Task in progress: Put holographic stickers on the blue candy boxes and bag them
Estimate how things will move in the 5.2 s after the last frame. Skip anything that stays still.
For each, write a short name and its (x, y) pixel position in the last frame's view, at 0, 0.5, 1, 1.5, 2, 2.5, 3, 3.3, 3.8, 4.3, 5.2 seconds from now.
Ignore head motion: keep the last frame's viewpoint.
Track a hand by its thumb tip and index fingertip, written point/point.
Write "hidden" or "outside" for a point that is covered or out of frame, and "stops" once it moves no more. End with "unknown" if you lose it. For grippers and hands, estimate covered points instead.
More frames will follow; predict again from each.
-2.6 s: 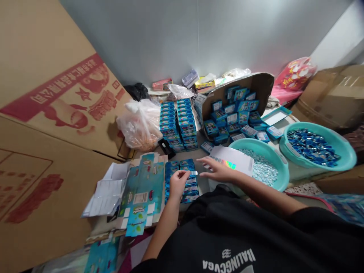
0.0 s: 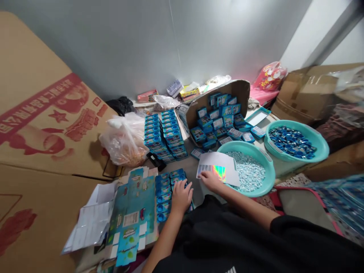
holographic sticker sheet: (218, 168) (216, 170) (234, 171) (216, 189) (200, 188) (208, 186) (204, 184) (204, 187) (202, 186) (202, 184) (206, 181)
left hand: (190, 188)/(192, 184) (195, 192)/(198, 182) (230, 182)/(231, 162) (210, 185)/(208, 172) (205, 186)/(209, 184) (202, 186)/(208, 176) (200, 187)/(204, 180) (198, 189)/(203, 178) (199, 186)/(203, 180) (196, 186)/(201, 182) (198, 181)/(200, 172)
right hand: (198, 175)/(198, 178) (230, 159)/(230, 153) (232, 174)/(227, 175) (216, 185)/(212, 179) (211, 187)/(207, 179) (210, 178)/(207, 179) (205, 178)/(202, 176) (205, 179)/(201, 181) (205, 179)/(202, 184) (205, 176)/(200, 181) (202, 172)/(200, 170)

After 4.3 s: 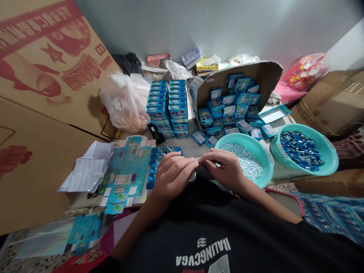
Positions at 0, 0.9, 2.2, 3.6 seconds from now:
holographic sticker sheet: (199, 168) (203, 166) (233, 149) (225, 146)
holographic sticker strip: hidden (199, 152) (163, 152) (177, 154)
left hand: (192, 169)/(199, 165) (195, 163)/(200, 155) (167, 152)/(154, 150) (172, 153)/(172, 155)
right hand: (204, 161)/(198, 164) (203, 155)/(200, 153) (259, 140)/(257, 140) (181, 154)/(181, 154)

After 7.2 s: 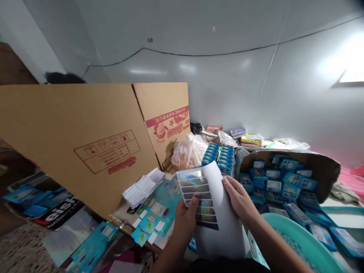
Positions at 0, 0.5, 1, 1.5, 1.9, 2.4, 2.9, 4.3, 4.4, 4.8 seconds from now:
holographic sticker sheet: (212, 209) (199, 193) (176, 206) (188, 202) (201, 222) (207, 214) (211, 210) stops
left hand: (195, 196)/(197, 196) (203, 201)/(207, 187) (170, 195)/(173, 195) (181, 195)/(159, 188) (195, 221)/(203, 218) (201, 211)/(212, 201) (207, 210)/(212, 200) (207, 208)/(213, 202) (207, 208)/(213, 202) (211, 211)/(214, 209)
right hand: (221, 178)/(217, 184) (200, 184)/(200, 180) (191, 222)/(185, 208) (208, 211)/(209, 214) (211, 226)/(215, 230) (215, 207)/(219, 217) (219, 207)/(220, 214) (218, 204)/(217, 212) stops

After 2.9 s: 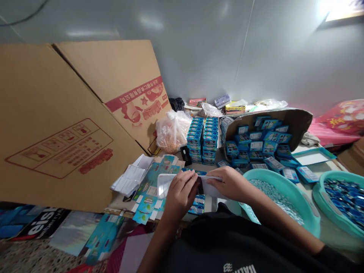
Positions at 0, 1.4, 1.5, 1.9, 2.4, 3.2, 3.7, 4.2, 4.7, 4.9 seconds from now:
holographic sticker sheet: (200, 184) (202, 183) (202, 183) (203, 183) (250, 181) (260, 185) stops
holographic sticker strip: hidden hidden hidden hidden (192, 177) (203, 171) (202, 173) hidden hidden hidden
left hand: (195, 185)/(199, 176) (196, 183)/(201, 176) (196, 183)/(201, 177) (200, 185)/(202, 183) (191, 174)/(187, 177) (202, 168)/(199, 172) (200, 172)/(198, 172) (165, 178)/(162, 174) (166, 189)/(166, 186) (155, 186)/(160, 186)
right hand: (207, 180)/(208, 186) (206, 177)/(206, 184) (206, 177)/(205, 184) (208, 177)/(205, 183) (261, 185)/(260, 185) (205, 171)/(204, 171) (205, 174)/(206, 172) (208, 179)/(208, 182) (209, 187)/(211, 188) (209, 180)/(211, 182)

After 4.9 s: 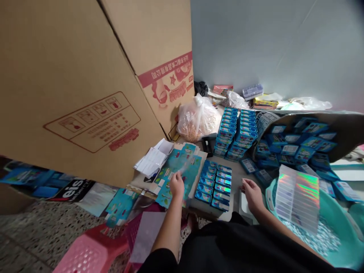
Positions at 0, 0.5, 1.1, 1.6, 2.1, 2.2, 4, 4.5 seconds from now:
clear plastic bag: (183, 168) (196, 206) outside outside outside outside outside outside
left hand: (179, 173)/(182, 173) (185, 211)/(177, 198) outside outside outside outside unknown
right hand: (240, 179)/(241, 180) (210, 205)/(201, 195) (235, 252)/(233, 256) outside/(244, 254) outside outside outside/(261, 264) (258, 259)/(241, 246)

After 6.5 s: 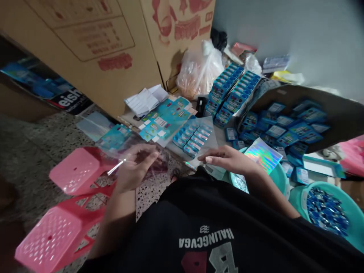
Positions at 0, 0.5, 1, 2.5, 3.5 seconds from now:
clear plastic bag: (172, 148) (188, 138) (175, 149) (197, 174) (140, 149)
left hand: (158, 150)/(154, 146) (178, 138)/(176, 133) (174, 143)/(176, 141) (191, 165)/(204, 158) (125, 146)/(127, 144)
right hand: (202, 160)/(200, 164) (225, 130)/(197, 131) (179, 156)/(167, 161) unknown

